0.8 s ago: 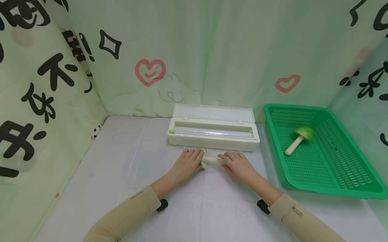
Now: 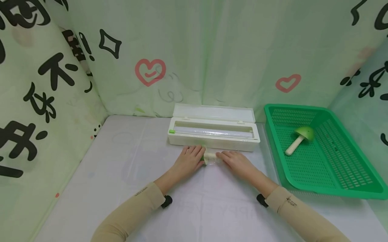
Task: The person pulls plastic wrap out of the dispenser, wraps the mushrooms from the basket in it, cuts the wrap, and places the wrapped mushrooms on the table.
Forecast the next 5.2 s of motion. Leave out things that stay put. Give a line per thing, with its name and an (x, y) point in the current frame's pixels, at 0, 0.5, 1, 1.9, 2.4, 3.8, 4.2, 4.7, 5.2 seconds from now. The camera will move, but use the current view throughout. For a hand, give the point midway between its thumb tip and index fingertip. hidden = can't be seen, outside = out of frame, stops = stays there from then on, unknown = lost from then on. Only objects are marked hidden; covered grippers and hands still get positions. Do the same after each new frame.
small green slide cutter: (172, 132) (172, 132) (172, 132) (171, 132) (172, 131) (213, 134) (235, 136) (241, 137) (247, 137)
left hand: (209, 155) (209, 155) (186, 132) (179, 133) stops
right hand: (225, 157) (225, 157) (216, 139) (179, 130) (177, 130) (220, 136) (240, 137) (246, 138) (251, 139)

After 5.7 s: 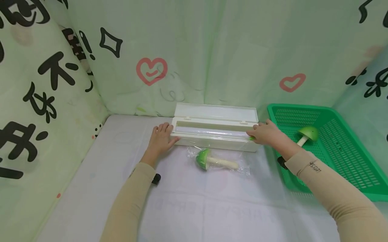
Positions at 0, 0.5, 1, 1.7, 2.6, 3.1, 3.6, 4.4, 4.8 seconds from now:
green-capped toy mushroom: (212, 161) (212, 161) (212, 161) (212, 161) (212, 161) (212, 161) (212, 161) (212, 161) (216, 168)
left hand: (181, 132) (181, 132) (182, 132) (181, 132) (185, 133) (186, 137) (189, 137) (188, 151) (193, 168)
right hand: (255, 139) (255, 138) (261, 136) (263, 139) (249, 139) (250, 141) (253, 145) (254, 164) (250, 173)

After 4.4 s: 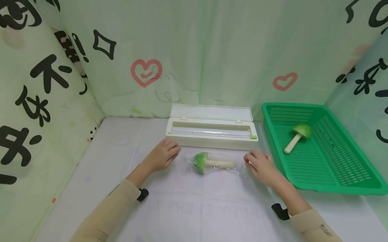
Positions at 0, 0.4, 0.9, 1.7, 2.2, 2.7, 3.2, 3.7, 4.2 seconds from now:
left hand: (184, 152) (190, 168) (194, 173) (199, 160) (200, 161) (202, 161) (209, 162) stops
right hand: (249, 163) (246, 172) (241, 173) (243, 171) (229, 159) (227, 161) (228, 160) (243, 161) (240, 160)

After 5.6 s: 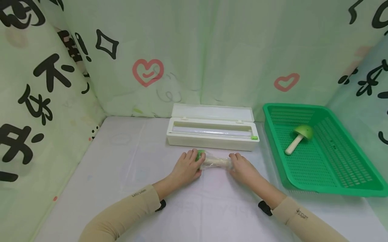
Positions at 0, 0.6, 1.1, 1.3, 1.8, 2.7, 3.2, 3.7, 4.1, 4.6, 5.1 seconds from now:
green-capped toy mushroom: (210, 161) (210, 160) (209, 160) (207, 160) (197, 155) (121, 150) (114, 155) stops
clear plastic wrap sheet: (215, 162) (211, 161) (210, 160) (210, 160) (199, 156) (124, 150) (117, 155) stops
left hand: (208, 161) (207, 161) (206, 160) (205, 160) (191, 152) (118, 150) (112, 155) (112, 154) (112, 153) stops
right hand: (234, 162) (230, 161) (231, 162) (231, 161) (218, 158) (148, 150) (141, 155) stops

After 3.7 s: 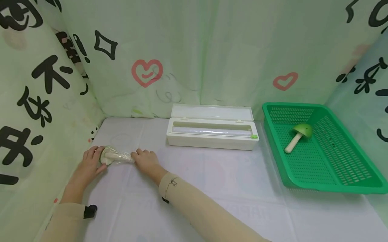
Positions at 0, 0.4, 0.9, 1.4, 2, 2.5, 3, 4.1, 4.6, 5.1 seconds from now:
left hand: (112, 155) (112, 154) (110, 154) (109, 153) (136, 138) (177, 131) (188, 132) (185, 131) (184, 127) (183, 125)
right hand: (141, 157) (142, 157) (141, 157) (143, 156) (178, 136) (235, 128) (247, 133) (248, 134) (250, 128) (251, 125)

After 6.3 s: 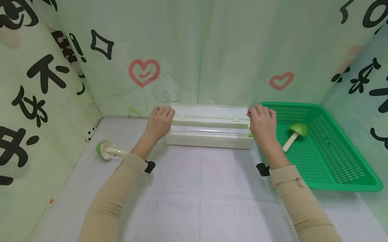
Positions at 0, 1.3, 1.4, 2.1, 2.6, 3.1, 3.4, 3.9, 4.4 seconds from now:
clear plastic wrap sheet: (210, 120) (212, 114) (212, 113) (213, 110) (214, 109) (214, 119) (212, 140) (209, 169) (208, 171)
left hand: (176, 113) (173, 101) (172, 100) (170, 93) (167, 90) (166, 104) (163, 139) (170, 187) (173, 197)
right hand: (253, 113) (263, 100) (264, 98) (271, 89) (275, 85) (280, 102) (275, 142) (262, 196) (254, 207)

